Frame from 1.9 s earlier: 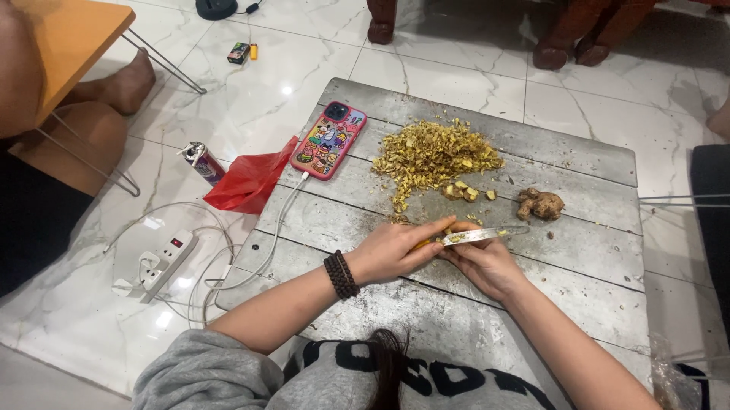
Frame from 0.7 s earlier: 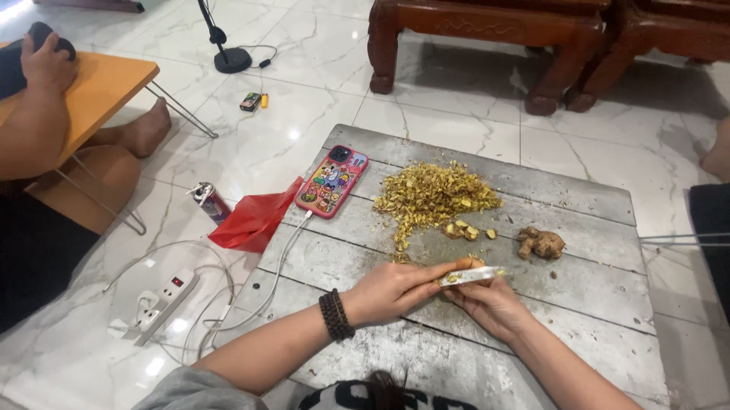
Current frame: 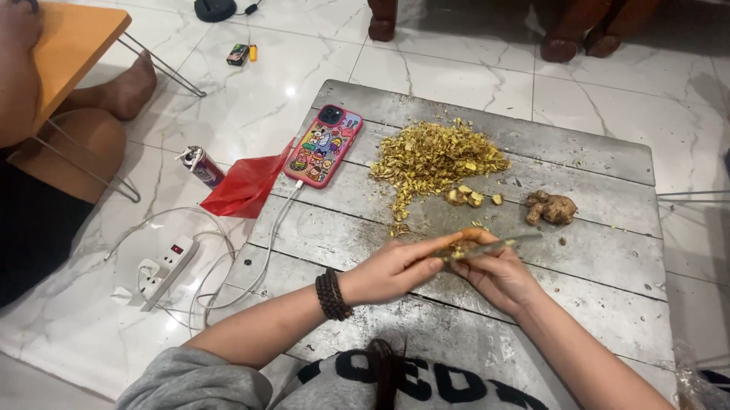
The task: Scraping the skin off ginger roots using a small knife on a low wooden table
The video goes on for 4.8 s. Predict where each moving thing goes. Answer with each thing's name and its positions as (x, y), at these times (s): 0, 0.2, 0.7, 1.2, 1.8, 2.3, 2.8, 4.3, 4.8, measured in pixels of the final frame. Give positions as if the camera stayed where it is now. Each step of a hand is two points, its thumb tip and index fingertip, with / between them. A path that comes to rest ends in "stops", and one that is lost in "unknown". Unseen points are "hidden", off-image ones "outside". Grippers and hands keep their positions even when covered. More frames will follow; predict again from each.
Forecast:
right hand: (467, 255)/(463, 232) (468, 253)/(465, 234) (470, 242)/(464, 231) (468, 240)/(462, 235) (467, 247)/(461, 234) stops

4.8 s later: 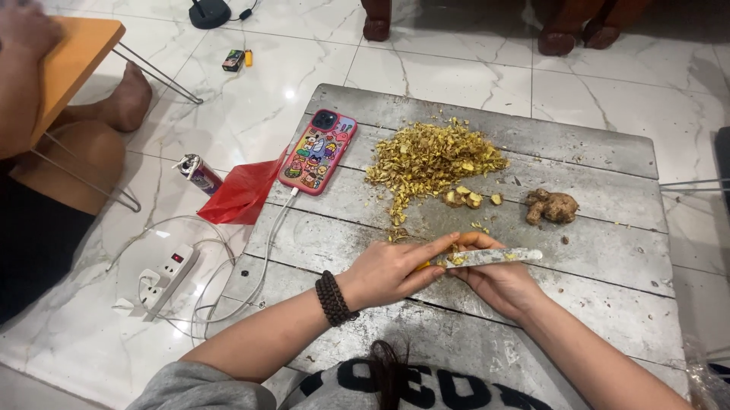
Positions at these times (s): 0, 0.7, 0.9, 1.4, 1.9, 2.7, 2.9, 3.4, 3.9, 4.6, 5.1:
left hand: (439, 269)/(456, 235) (441, 267)/(456, 235) (439, 267)/(455, 227) (444, 262)/(461, 238) (434, 260)/(447, 213) (437, 268)/(456, 233) (436, 268)/(457, 234) (434, 259)/(452, 226) (438, 269)/(457, 239) (431, 255)/(438, 203) (438, 263)/(452, 217)
right hand: (464, 254)/(459, 241) (462, 261)/(462, 241) (464, 258)/(459, 243) (466, 259)/(465, 245) (468, 255)/(462, 236) (463, 268)/(459, 249) (463, 266)/(460, 249) (461, 262)/(456, 250) (454, 268)/(457, 255) (465, 253)/(457, 245) (465, 258)/(453, 242)

